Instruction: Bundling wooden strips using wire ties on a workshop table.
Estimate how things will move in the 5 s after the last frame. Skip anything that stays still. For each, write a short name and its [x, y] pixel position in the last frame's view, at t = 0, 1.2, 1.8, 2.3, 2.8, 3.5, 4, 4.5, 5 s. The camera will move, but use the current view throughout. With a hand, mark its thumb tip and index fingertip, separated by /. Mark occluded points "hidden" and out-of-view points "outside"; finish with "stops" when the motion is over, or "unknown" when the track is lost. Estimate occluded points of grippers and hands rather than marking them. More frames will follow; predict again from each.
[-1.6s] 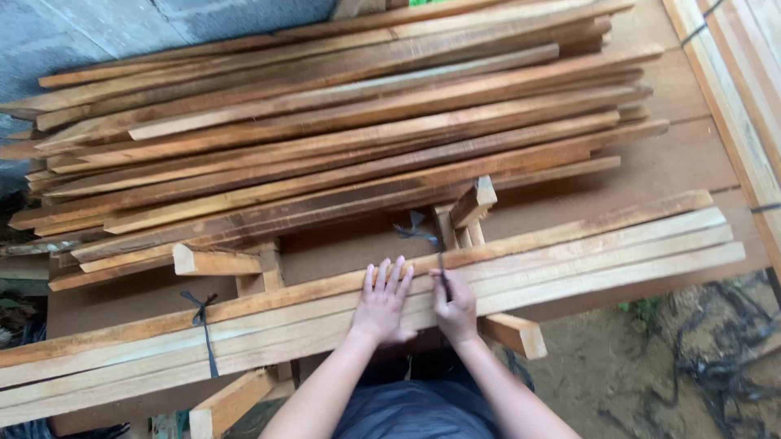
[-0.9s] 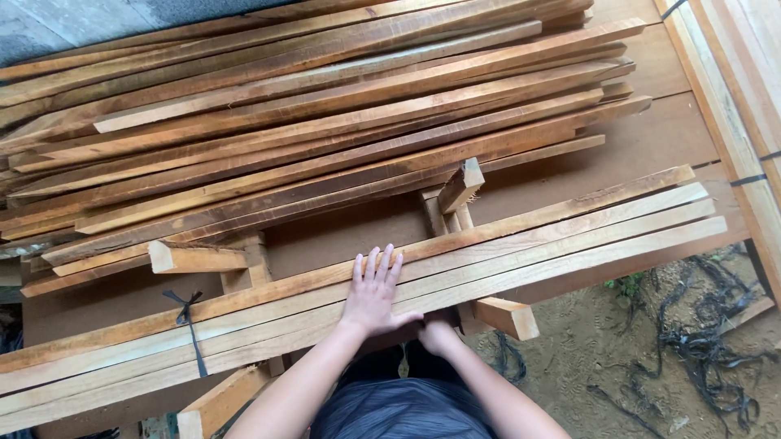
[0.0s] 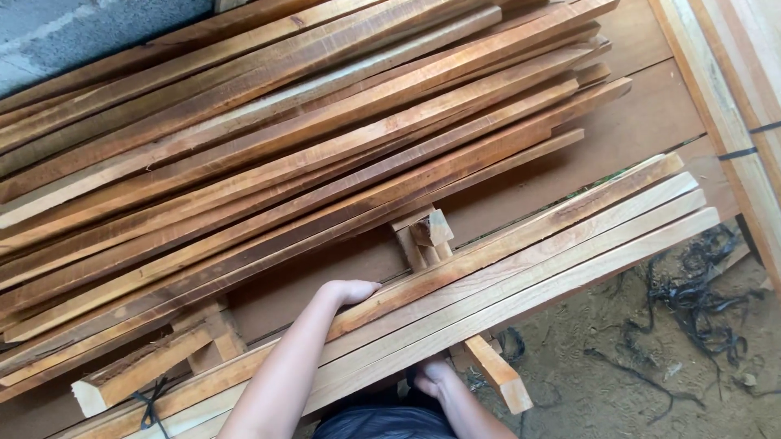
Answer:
black tie strip: hidden [385, 292] [404, 289] [386, 285] [392, 277] [387, 273] [385, 268] [397, 290] [385, 277]
left hand: [380, 288]/[371, 298] [377, 272]/[378, 272] [381, 279]/[380, 280] [384, 278]/[385, 280] [378, 269]/[379, 269] [383, 266]/[387, 266] [387, 256]/[394, 268] [394, 279]/[395, 275] [388, 280]/[390, 276]
right hand: [406, 356]/[408, 348] [435, 396]/[405, 392] [386, 245]/[382, 251] [367, 244]/[384, 229] [397, 295]/[396, 291] [389, 283]/[390, 287] [388, 280]/[386, 286] [396, 269]/[394, 279] [397, 281]/[396, 282]

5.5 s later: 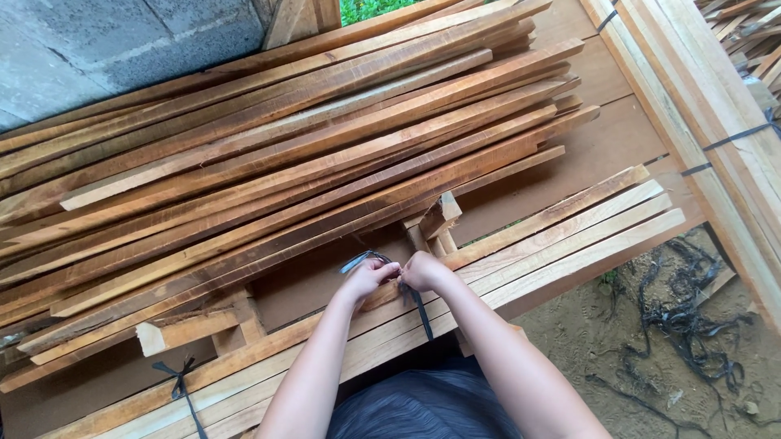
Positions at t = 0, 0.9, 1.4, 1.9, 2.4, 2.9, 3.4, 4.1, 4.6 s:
black tie strip: [405, 285] [403, 286] [399, 285] [399, 268] [396, 279] [398, 286] [402, 283] [403, 281] [400, 294]
left hand: [404, 268]/[401, 276] [403, 268]/[399, 275] [396, 262]/[394, 270] [395, 258]/[396, 265] [381, 254]/[388, 259] [388, 263]/[395, 269] [384, 255]/[392, 260] [388, 270]/[386, 297] [409, 275]/[404, 286]
right hand: [403, 275]/[403, 279] [410, 285]/[398, 288] [403, 281]/[398, 274] [402, 271]/[397, 271] [397, 291]/[399, 300] [398, 289]/[402, 300] [403, 284]/[404, 299] [402, 296]/[401, 296] [403, 300]/[401, 294]

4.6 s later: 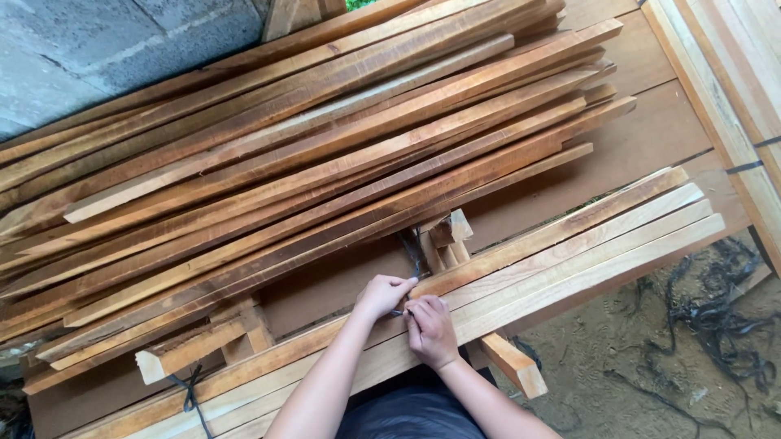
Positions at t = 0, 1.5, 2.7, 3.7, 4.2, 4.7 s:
black tie strip: [404, 305] [408, 291] [401, 278] [409, 275] stops
left hand: [414, 282]/[409, 292] [402, 263]/[408, 268] [386, 261]/[392, 261] [406, 282]/[406, 273] [407, 276]/[416, 262] [395, 277]/[400, 274]
right hand: [406, 314]/[404, 308] [406, 304]/[407, 316] [397, 272]/[404, 285] [401, 266]/[404, 284] [399, 273]/[402, 273] [401, 272]/[405, 278]

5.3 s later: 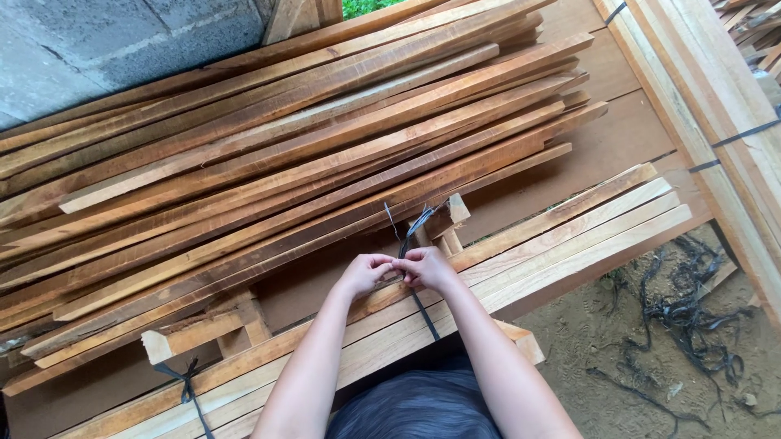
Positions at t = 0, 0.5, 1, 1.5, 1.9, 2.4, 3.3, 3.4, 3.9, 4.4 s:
black tie strip: [403, 266] [404, 265] [396, 264] [398, 262] [397, 277] [400, 269] [403, 268] [404, 268] [407, 267] [414, 252]
left hand: [392, 266]/[398, 261] [398, 265]/[397, 262] [400, 268]/[399, 261] [379, 244]/[389, 251] [393, 249]/[399, 254] [378, 246]/[388, 253] [398, 276]/[399, 268] stops
right hand: [395, 263]/[400, 268] [399, 260]/[404, 261] [398, 275]/[397, 274] [406, 271]/[399, 274] [404, 286]/[398, 292] [404, 265]/[401, 267] [402, 268]/[399, 267] [400, 267]/[399, 270] [400, 271]/[410, 267] [410, 272]/[404, 276]

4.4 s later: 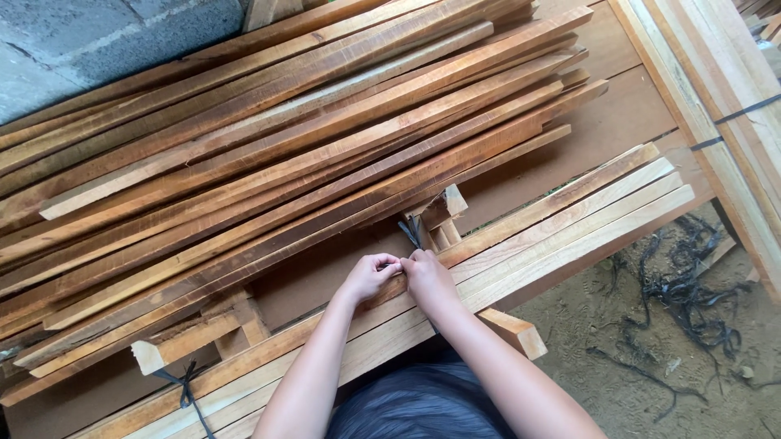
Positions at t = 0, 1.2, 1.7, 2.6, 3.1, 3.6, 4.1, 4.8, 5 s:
black tie strip: [414, 246] [403, 261] [407, 270] [407, 272] [406, 268] [406, 267] [406, 267] [400, 279] [400, 277]
left hand: [399, 268]/[403, 266] [404, 262]/[404, 261] [408, 252]/[402, 254] [403, 247]/[399, 249] [403, 249]/[399, 253] [401, 251]/[396, 254] [401, 249]/[395, 251] [397, 247]/[396, 246] [404, 266]/[401, 265]
right hand: [410, 268]/[404, 272] [405, 270]/[409, 273] [412, 285]/[419, 296] [409, 286]/[409, 280] [410, 279]/[402, 286] [411, 275]/[408, 277] [414, 273]/[406, 281] [397, 258]/[398, 253] [397, 250]/[400, 252]

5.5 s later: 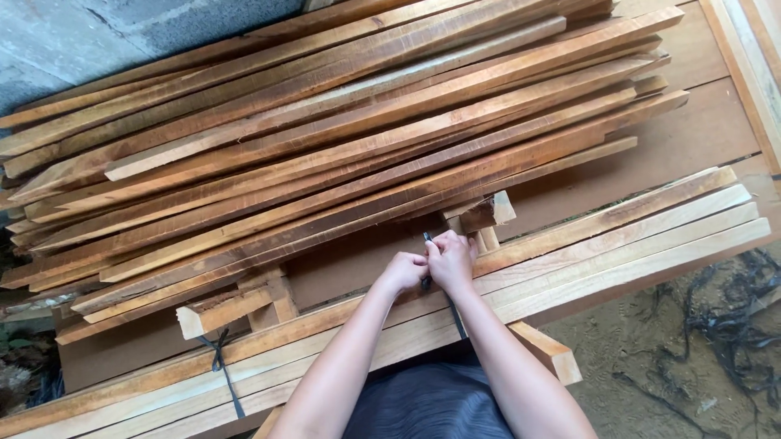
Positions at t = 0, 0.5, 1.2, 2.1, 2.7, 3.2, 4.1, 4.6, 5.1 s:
bundle of pale wooden strips: [343, 337] [343, 337] [343, 337] [337, 331] [347, 337] [346, 334] [333, 362] [328, 377] [353, 356]
black tie strip: [428, 276] [436, 261] [436, 261] [438, 258] [442, 270] [445, 262] [466, 345] [464, 335] [457, 326]
left hand: [433, 270]/[433, 268] [412, 303]/[401, 276] [394, 345]/[403, 308] [338, 373]/[343, 369] [298, 363]/[325, 347] [322, 362]/[338, 351] [380, 423]/[390, 419] [462, 303]/[461, 294] [516, 282]/[493, 286]
right hand: [425, 244]/[428, 254] [427, 304]/[445, 269] [442, 343]/[432, 303] [333, 316]/[369, 296] [317, 339]/[342, 300] [324, 319]/[353, 296] [344, 394]/[343, 342] [477, 351]/[466, 365] [512, 312]/[492, 297]

